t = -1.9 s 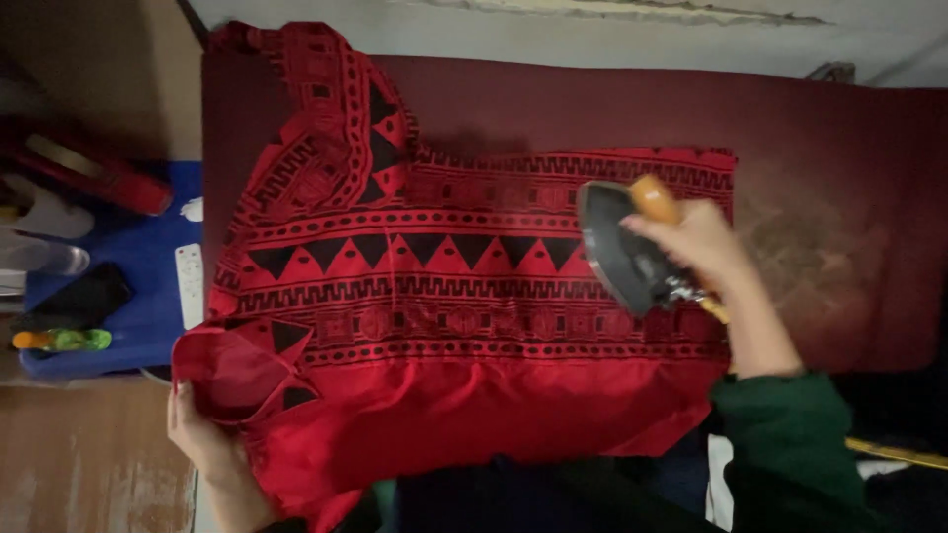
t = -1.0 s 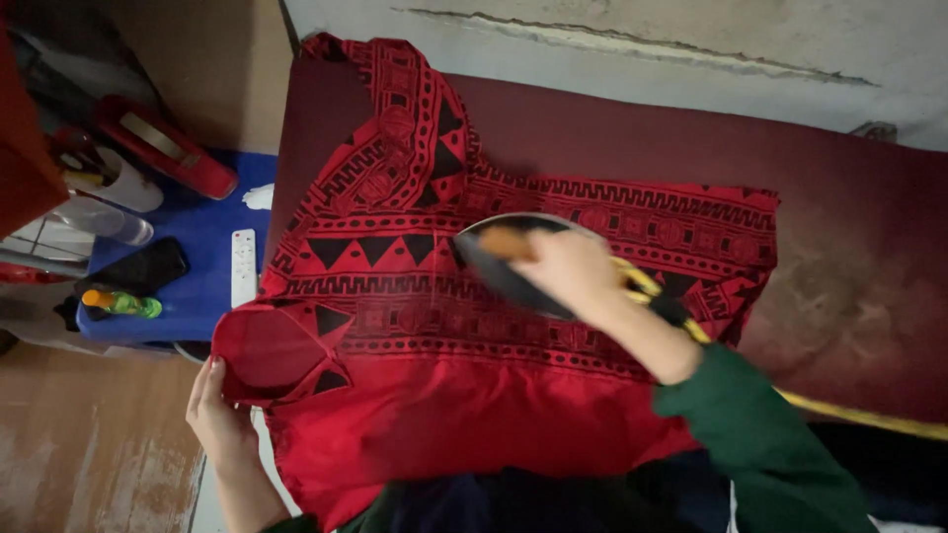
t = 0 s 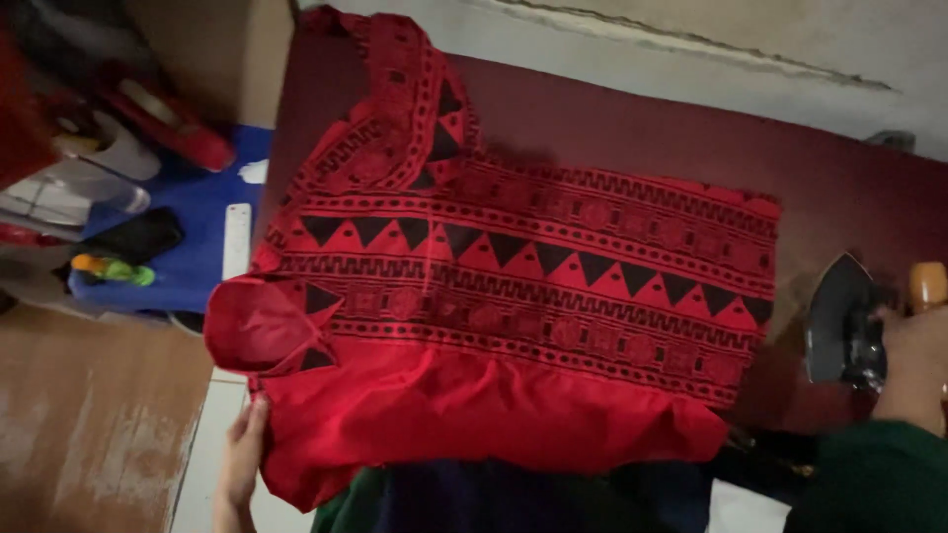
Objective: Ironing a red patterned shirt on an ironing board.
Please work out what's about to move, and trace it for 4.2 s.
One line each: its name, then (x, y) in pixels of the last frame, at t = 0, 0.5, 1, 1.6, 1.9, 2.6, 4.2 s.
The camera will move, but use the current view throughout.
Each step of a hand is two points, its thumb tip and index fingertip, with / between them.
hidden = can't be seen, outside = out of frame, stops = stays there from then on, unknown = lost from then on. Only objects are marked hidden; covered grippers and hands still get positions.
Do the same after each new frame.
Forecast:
red patterned shirt: (481, 296) (477, 316) (384, 326) (487, 232) (607, 195) (548, 228) outside
iron with wooden handle: (867, 326) (889, 327) stops
left hand: (257, 399)/(273, 395) (269, 472)/(271, 460) (269, 489)/(265, 476) (397, 89)/(388, 60) (526, 138)/(523, 81) (243, 266)/(255, 248) outside
right hand: (874, 299)/(924, 302) (390, 164)/(375, 155) (403, 154)/(387, 135) (850, 416)/(799, 340) (840, 316)/(817, 282) outside outside

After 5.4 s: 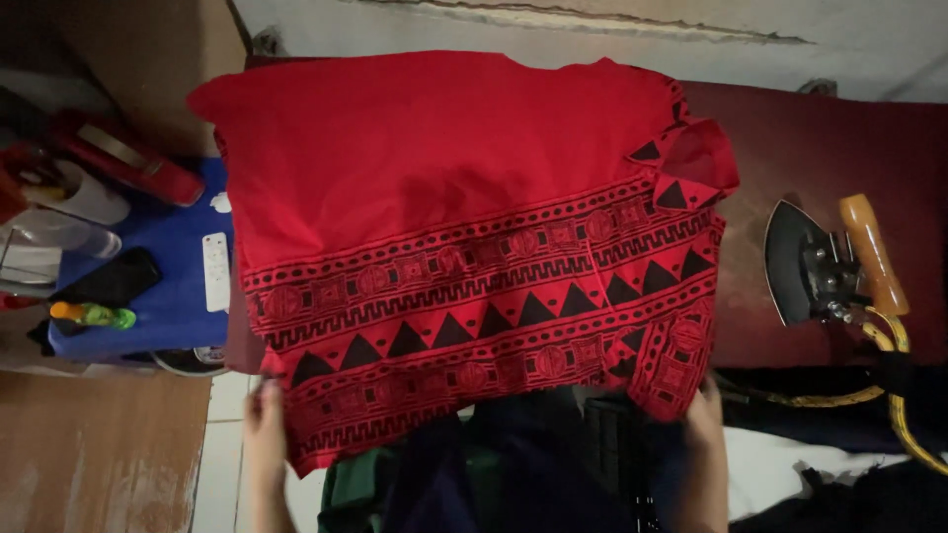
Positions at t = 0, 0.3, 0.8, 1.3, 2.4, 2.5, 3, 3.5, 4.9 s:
iron with wooden handle: (822, 264) (822, 264) (822, 264) (822, 264) (822, 264) (822, 264) (822, 264) (822, 264) (679, 272)
left hand: (264, 386)/(265, 380) (281, 371)/(284, 370) (284, 363)/(265, 357) (292, 398)/(288, 397) (234, 350)/(212, 351) (270, 315)/(231, 303) (336, 273)/(294, 246) (337, 273)/(295, 246) (281, 285)/(272, 276)
right hand: (684, 372)/(689, 361) (759, 415)/(751, 420) (711, 392)/(722, 382) (638, 429)/(652, 390) (748, 362)/(735, 336) (763, 282)/(755, 251) (719, 245)/(733, 247) (657, 277)/(679, 251) (662, 272)/(690, 267)

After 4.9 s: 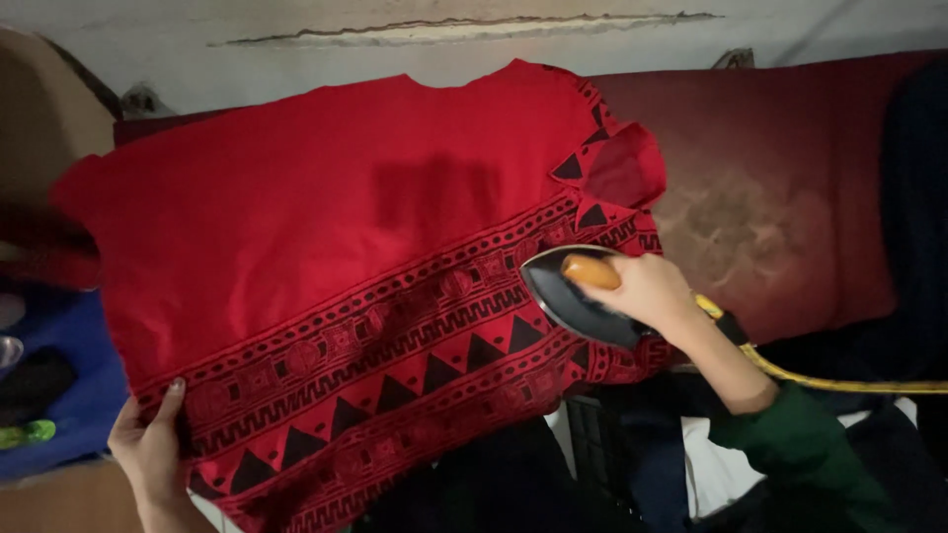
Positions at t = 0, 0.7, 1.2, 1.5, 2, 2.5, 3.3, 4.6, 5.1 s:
red patterned shirt: (378, 284) (372, 279) (369, 275) (365, 284) (377, 288) (374, 278) (374, 283) (380, 301) (314, 317)
iron with wooden handle: (592, 293) (676, 249) (658, 209) (661, 230) (590, 187) (611, 168) (703, 177) (731, 275) (731, 275)
left hand: (175, 382)/(165, 372) (175, 382)/(163, 373) (168, 381)/(154, 370) (169, 380)/(160, 374) (175, 381)/(163, 374) (180, 376)/(169, 376) (173, 383)/(165, 379) (308, 423)/(306, 397) (331, 301)/(314, 292)
right hand: (579, 293)/(608, 280) (689, 240)/(713, 227) (665, 184)/(688, 179) (668, 197)/(687, 196) (600, 154)/(625, 155) (626, 132)/(649, 134) (724, 141)/(751, 147) (610, 352)/(620, 342) (405, 501)/(409, 484)

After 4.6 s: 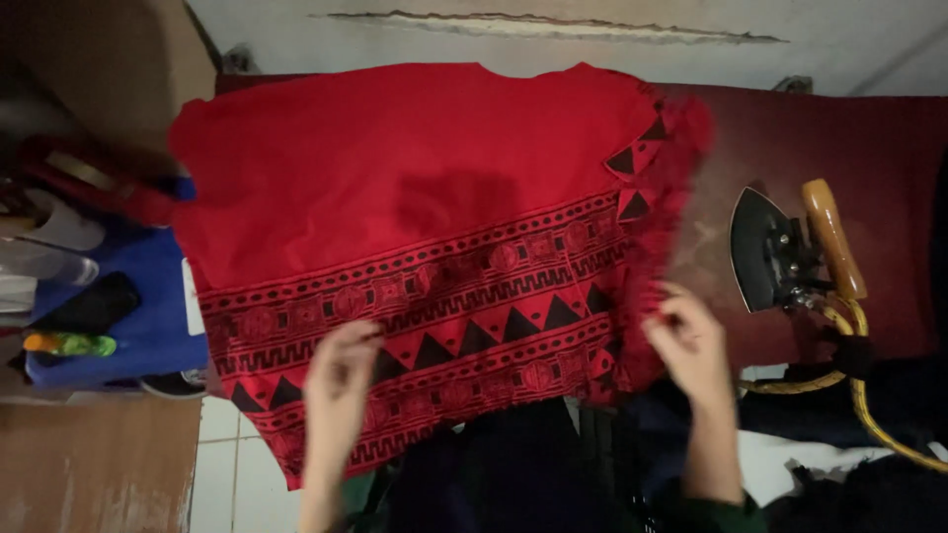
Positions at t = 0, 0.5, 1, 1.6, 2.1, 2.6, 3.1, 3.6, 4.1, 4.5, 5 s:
red patterned shirt: (430, 259) (370, 265) (369, 265) (430, 250) (700, 285) (474, 223) (488, 259) (490, 263) (481, 270) (475, 280) (469, 256)
left hand: (363, 350)/(363, 327) (391, 247)/(371, 243) (421, 321)/(414, 279) (476, 386)/(471, 369) (785, 487)/(787, 458) (329, 383)/(326, 365) (297, 392)/(304, 391) (267, 377)/(261, 372) (251, 383)/(251, 382) (241, 408)/(229, 406) (413, 218)/(404, 223)
right hand: (647, 324)/(657, 316) (448, 426)/(452, 412) (531, 238)/(517, 199) (767, 133)/(740, 115) unknown

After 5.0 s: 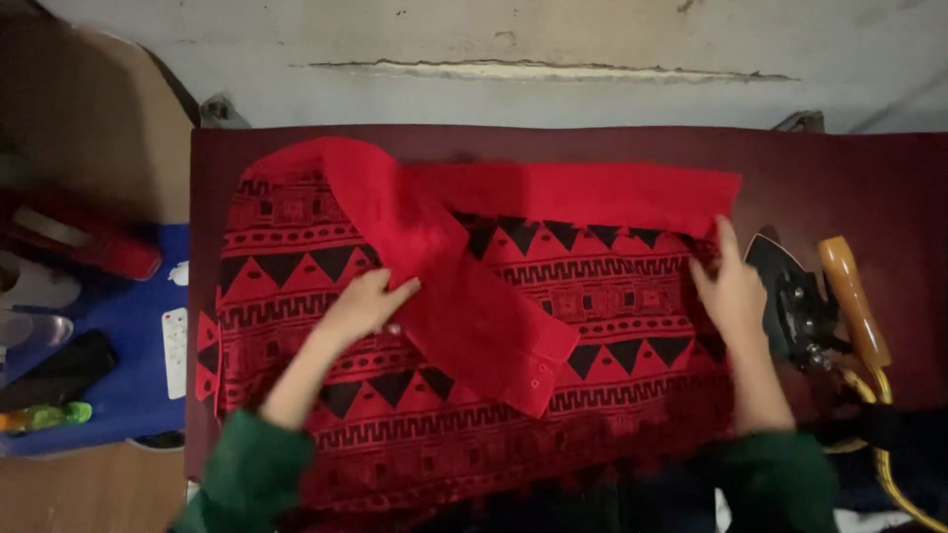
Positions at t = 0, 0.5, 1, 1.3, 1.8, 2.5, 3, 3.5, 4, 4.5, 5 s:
red patterned shirt: (474, 326) (476, 275) (464, 270) (474, 285) (474, 285) (462, 305) (462, 305) (464, 300) (464, 298) (474, 299) (482, 299)
iron with wooden handle: (810, 308) (810, 308) (810, 308) (810, 308) (797, 294) (832, 329) stops
left hand: (416, 279)/(406, 278) (261, 138)/(224, 107) (239, 157)/(207, 132) (334, 273)/(295, 232) (301, 401)/(258, 371) (300, 391)/(250, 367) (300, 395)/(251, 374) (301, 398)/(252, 377) (296, 404)/(248, 384) (298, 403)/(250, 381) (303, 409)/(252, 380)
right hand: (695, 264)/(723, 218) (716, 152)/(739, 135) (692, 137)/(727, 121) (568, 267)/(575, 225) (832, 315)/(870, 276) (714, 288)/(728, 284) (727, 289)/(735, 284) (733, 283)/(745, 278) (731, 251)/(737, 251) (736, 261)/(754, 260) (722, 273)/(734, 266)

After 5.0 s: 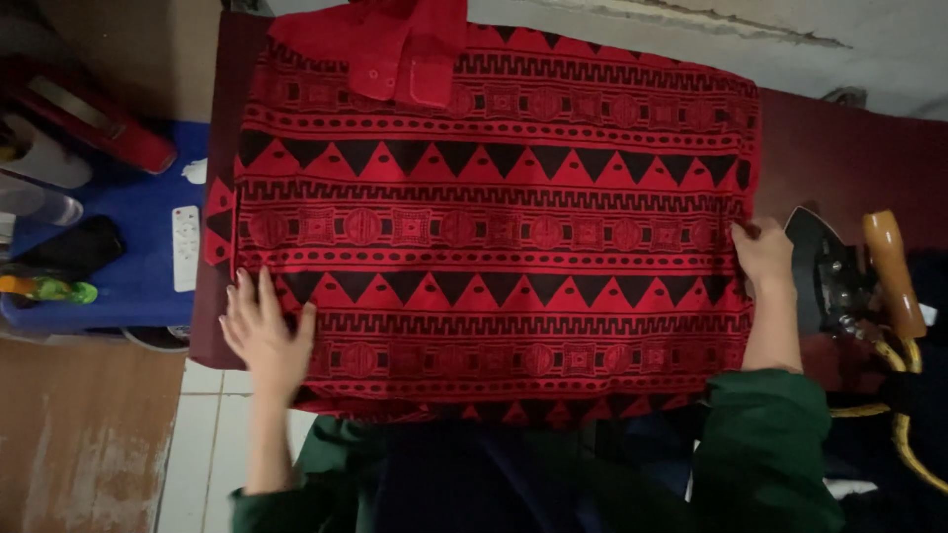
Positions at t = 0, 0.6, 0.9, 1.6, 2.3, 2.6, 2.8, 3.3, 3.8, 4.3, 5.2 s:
red patterned shirt: (493, 225) (496, 224) (489, 226) (489, 226) (491, 213) (485, 221) (477, 218) (471, 205) (480, 215) (484, 220) (482, 198)
iron with wooden handle: (847, 277) (847, 277) (847, 277) (847, 277) (766, 254) (561, 216) (550, 204) (693, 113) (526, 160) (689, 248) (864, 256)
left hand: (309, 307)/(260, 270) (233, 211)/(201, 205) (325, 183)/(308, 144) (334, 242)/(299, 195) (207, 250)/(194, 235) (211, 243)/(210, 234) (209, 241)/(210, 235) (207, 237)/(208, 229) (204, 238)/(206, 231) (216, 234)/(220, 229) (237, 73)/(222, 67)
right hand: (734, 224)/(747, 220) (765, 237)/(777, 226) (649, 176)/(670, 149) (707, 236)/(750, 219) (791, 225)/(820, 206) (531, 229)/(553, 197) (520, 220)/(542, 204) (698, 75)/(718, 87) (493, 154)/(504, 142) (690, 227)/(708, 215) (771, 110)/(771, 120)

